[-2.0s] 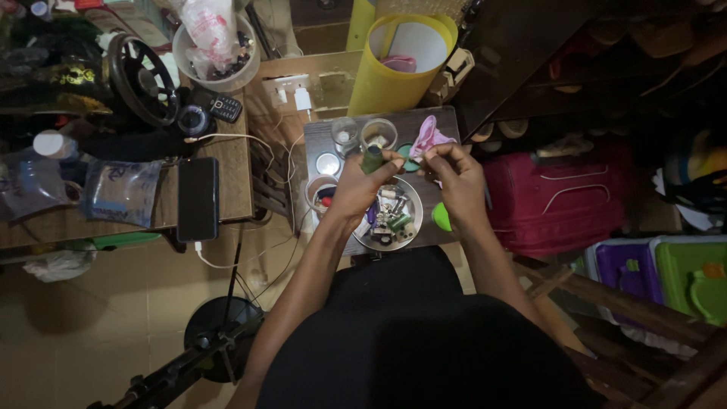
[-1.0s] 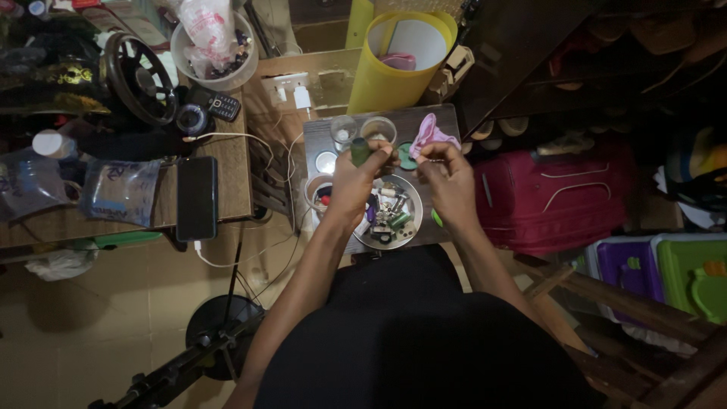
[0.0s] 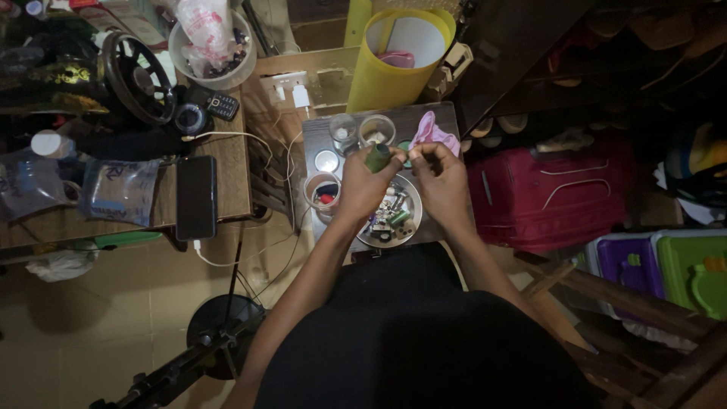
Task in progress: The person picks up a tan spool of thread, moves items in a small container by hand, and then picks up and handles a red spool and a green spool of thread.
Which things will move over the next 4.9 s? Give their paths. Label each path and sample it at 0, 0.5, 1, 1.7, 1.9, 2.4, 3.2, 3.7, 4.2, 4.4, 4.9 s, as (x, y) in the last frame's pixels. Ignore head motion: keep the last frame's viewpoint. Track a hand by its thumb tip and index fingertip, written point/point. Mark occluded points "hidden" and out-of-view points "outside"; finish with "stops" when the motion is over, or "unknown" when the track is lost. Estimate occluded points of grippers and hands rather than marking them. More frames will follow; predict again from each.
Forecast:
right hand: (412, 154)/(409, 156) (413, 156)/(416, 154) (405, 161)/(406, 154) (419, 160)/(417, 143) (413, 159)/(411, 157) (414, 156)/(411, 157) (434, 152)/(425, 158) (416, 159)/(414, 164) (414, 162)/(411, 159) (411, 161)/(411, 162) (423, 158)/(417, 162)

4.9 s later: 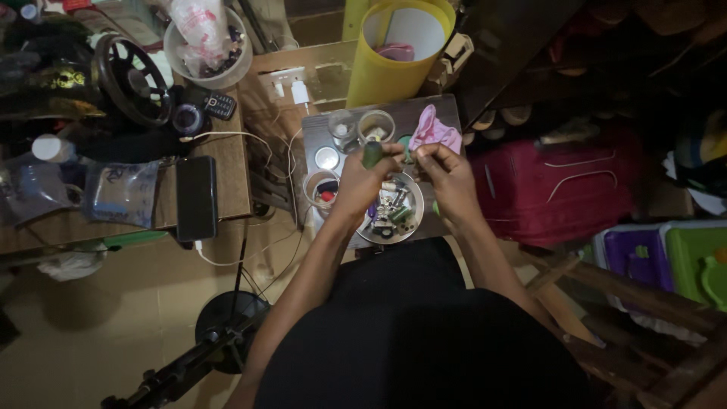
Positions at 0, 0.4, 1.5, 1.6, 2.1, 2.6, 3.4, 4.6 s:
dark green spool of thread: (371, 155) (371, 153) (383, 158) (381, 157) (373, 152) (366, 150) (370, 157) (317, 159)
left hand: (394, 162)/(402, 150) (393, 159)/(394, 157) (403, 165)/(396, 159) (399, 162)/(398, 158) (396, 158)/(397, 159) (390, 156)/(392, 157) (394, 160)/(397, 159) (340, 153)/(339, 153)
right hand: (420, 153)/(414, 157) (414, 154)/(411, 162) (410, 157)/(409, 164) (410, 155)/(409, 163) (411, 160)/(407, 152) (419, 159)/(417, 163) (435, 148)/(420, 156) (493, 144)/(489, 143)

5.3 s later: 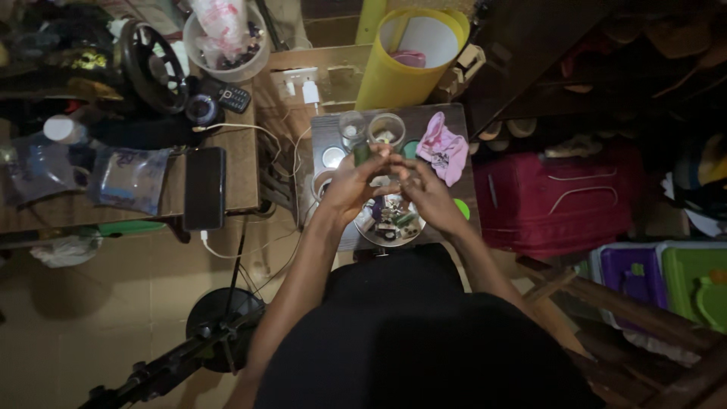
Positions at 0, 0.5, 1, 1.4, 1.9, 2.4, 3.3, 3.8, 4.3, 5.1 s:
dark green spool of thread: (362, 155) (385, 162) (402, 165) (415, 173) (415, 178) (402, 165) (378, 163) (394, 155) (396, 149) (383, 150)
left hand: (384, 154)/(387, 150) (396, 173)/(385, 149) (405, 177)/(392, 157) (415, 185)/(415, 164) (414, 191)/(411, 168) (404, 175)/(396, 155) (405, 165)/(405, 160) (421, 157)/(426, 153) (423, 149)/(427, 147) (406, 147)/(410, 144)
right hand: (401, 173)/(396, 164) (414, 181)/(412, 182) (419, 174)/(419, 175) (429, 170)/(423, 170) (429, 163)/(427, 167) (416, 179)/(414, 187) (427, 167)/(421, 168) (435, 156)/(421, 165) (440, 157)/(429, 156) (437, 152)/(436, 148)

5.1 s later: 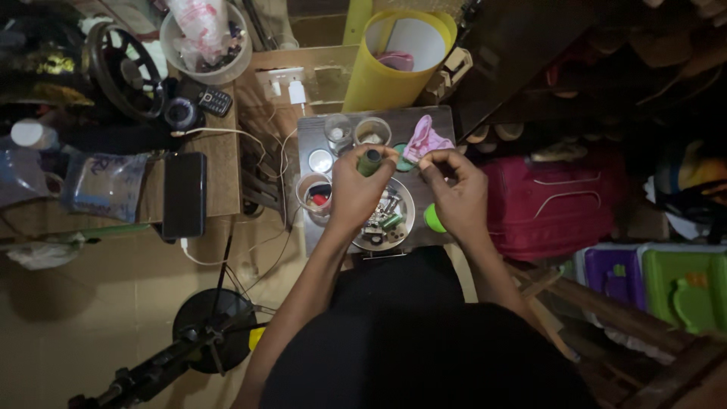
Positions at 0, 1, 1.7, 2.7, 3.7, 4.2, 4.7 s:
dark green spool of thread: (369, 162) (386, 176) (379, 182) (370, 176) (361, 178) (372, 180) (373, 175)
left hand: (392, 160)/(396, 157) (408, 171)/(404, 167) (404, 175)/(403, 169) (394, 167)/(395, 161) (391, 177)/(396, 173) (404, 176)/(404, 169) (401, 176)/(408, 176)
right hand: (423, 166)/(423, 161) (420, 169)/(424, 164) (415, 173)/(416, 171) (420, 168)/(422, 167) (420, 169)/(417, 168) (412, 173)/(411, 175) (431, 170)/(425, 177)

